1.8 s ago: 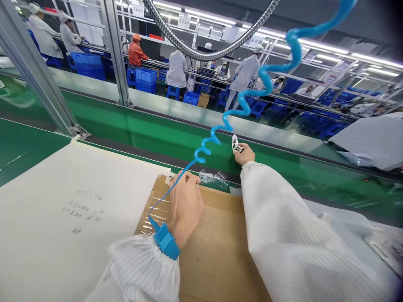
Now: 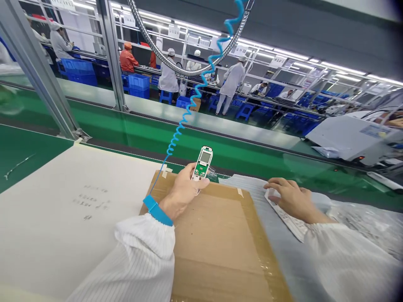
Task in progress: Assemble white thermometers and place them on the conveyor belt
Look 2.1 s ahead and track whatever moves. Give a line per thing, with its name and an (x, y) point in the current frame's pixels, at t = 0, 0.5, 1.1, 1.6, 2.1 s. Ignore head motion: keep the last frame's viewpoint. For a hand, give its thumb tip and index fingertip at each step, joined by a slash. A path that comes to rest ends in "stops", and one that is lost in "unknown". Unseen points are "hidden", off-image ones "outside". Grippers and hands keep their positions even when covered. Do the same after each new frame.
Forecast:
white thermometer body with circuit board: (202, 165) (199, 170) (222, 178) (235, 193) (209, 186)
white thermometer front cover: (285, 216) (241, 190) (225, 184) (236, 198) (204, 189)
left hand: (211, 180)/(206, 170) (197, 161)/(206, 174) (224, 188)/(222, 181) (233, 203)/(218, 197) (231, 187)/(223, 177)
right hand: (273, 195)/(264, 189) (246, 169)/(248, 179) (230, 178)/(220, 176) (249, 170)/(238, 184) (224, 180)/(219, 183)

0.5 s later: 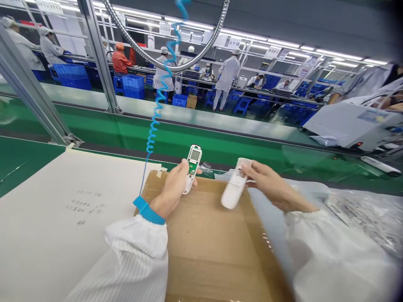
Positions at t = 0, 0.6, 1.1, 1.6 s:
white thermometer body with circuit board: (192, 168) (216, 174) (229, 189) (201, 183)
white thermometer front cover: (236, 185) (218, 180) (230, 194) (197, 186)
left hand: (189, 159)/(199, 171) (217, 184)/(216, 177) (227, 198)/(213, 193) (223, 183)/(216, 173)
right hand: (239, 163)/(242, 174) (222, 173)/(214, 172) (242, 164)/(231, 179) (216, 176)/(211, 179)

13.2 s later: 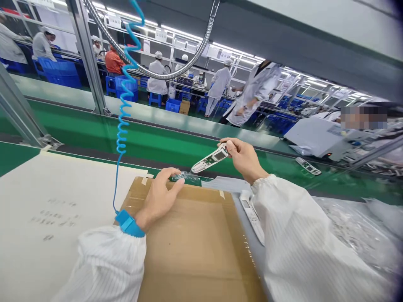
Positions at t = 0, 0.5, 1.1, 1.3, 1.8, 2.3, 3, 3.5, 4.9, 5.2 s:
white thermometer body with circuit board: (210, 159) (189, 194) (166, 176) (168, 177) (159, 171) (158, 179) (185, 177) (221, 194) (239, 196) (181, 169)
white thermometer front cover: (253, 216) (253, 216) (253, 216) (253, 216) (253, 216) (254, 222) (193, 196) (222, 200) (235, 198) (184, 168)
left hand: (181, 179)/(181, 173) (194, 187)/(194, 193) (172, 174)/(176, 177) (175, 178)/(180, 179) (164, 170)/(168, 174) (175, 171)/(176, 173) (176, 172)/(179, 167) (192, 189)/(193, 179) (202, 196)/(201, 179) (168, 169)/(165, 163)
right hand: (226, 141)/(219, 143) (206, 176)/(204, 175) (189, 167)/(186, 168) (185, 165)/(185, 168) (193, 174)/(193, 174) (247, 196)/(247, 192) (196, 187)/(194, 180) (206, 184)/(197, 177) (208, 176)/(195, 180) (213, 177)/(204, 177)

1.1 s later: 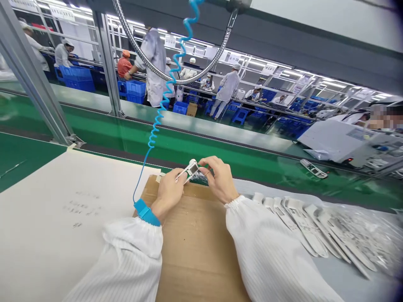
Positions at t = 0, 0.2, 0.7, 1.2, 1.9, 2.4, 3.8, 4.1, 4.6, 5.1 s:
white thermometer body with circuit board: (188, 171) (190, 172) (179, 167) (182, 173) (205, 174) (243, 189) (267, 187) (199, 167) (165, 140) (160, 144)
white thermometer front cover: (258, 199) (258, 199) (258, 199) (269, 224) (214, 191) (245, 195) (263, 190) (201, 166) (166, 140) (160, 144)
left hand: (185, 173)/(189, 176) (188, 176)/(192, 178) (177, 169)/(181, 173) (189, 170)/(189, 172) (190, 170)/(192, 166) (205, 187)/(206, 178) (216, 195)/(214, 178) (181, 168)/(177, 162) (159, 151)/(156, 144) (193, 188)/(194, 179)
right hand: (202, 166)/(199, 167) (198, 165)/(198, 168) (204, 174)/(205, 174) (259, 198)/(260, 195) (210, 186)/(207, 179) (221, 183)/(210, 176) (222, 175)/(209, 178) (226, 177)/(217, 177) (216, 184)/(217, 179) (215, 192)/(218, 181)

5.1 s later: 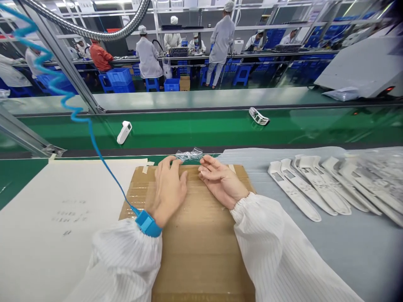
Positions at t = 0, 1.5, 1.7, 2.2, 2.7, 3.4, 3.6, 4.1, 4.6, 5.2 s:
white thermometer body with circuit board: (259, 117) (259, 117) (259, 117) (259, 117) (259, 117) (259, 117) (259, 117) (184, 129) (185, 161) (149, 152)
left hand: (183, 171)/(183, 162) (159, 163)/(163, 155) (156, 167)/(164, 154) (155, 168)/(165, 156) (158, 171)/(167, 157) (160, 168)/(167, 159) (160, 168)/(167, 159) (167, 156)/(164, 146) (181, 164)/(188, 162) (155, 155)/(161, 158)
right hand: (202, 173)/(206, 158) (201, 172)/(206, 159) (201, 172)/(206, 160) (201, 172)/(206, 159) (202, 172)/(206, 159) (215, 132)/(215, 126) (208, 125)/(209, 118) (196, 113)/(196, 111) (193, 158)/(196, 153) (194, 153)/(196, 157)

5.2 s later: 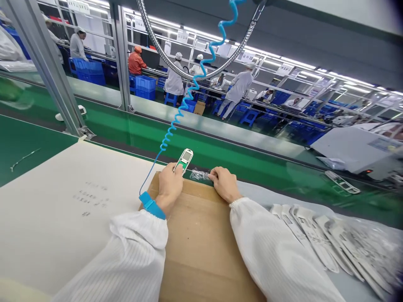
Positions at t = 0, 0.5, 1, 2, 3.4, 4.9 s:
white thermometer body with circuit board: (183, 162) (194, 166) (204, 170) (251, 189) (216, 175) (169, 133)
white thermometer front cover: (277, 211) (291, 237) (254, 202) (248, 193) (214, 174) (169, 133)
left hand: (181, 166)/(183, 169) (202, 171)/(196, 175) (195, 163)/(202, 174) (222, 193)/(223, 185) (198, 176)/(193, 171) (189, 179)/(191, 179)
right hand: (210, 174)/(211, 178) (276, 211)/(268, 205) (251, 177)/(249, 183) (246, 175)/(227, 177) (224, 179)/(222, 179) (219, 189)/(220, 183)

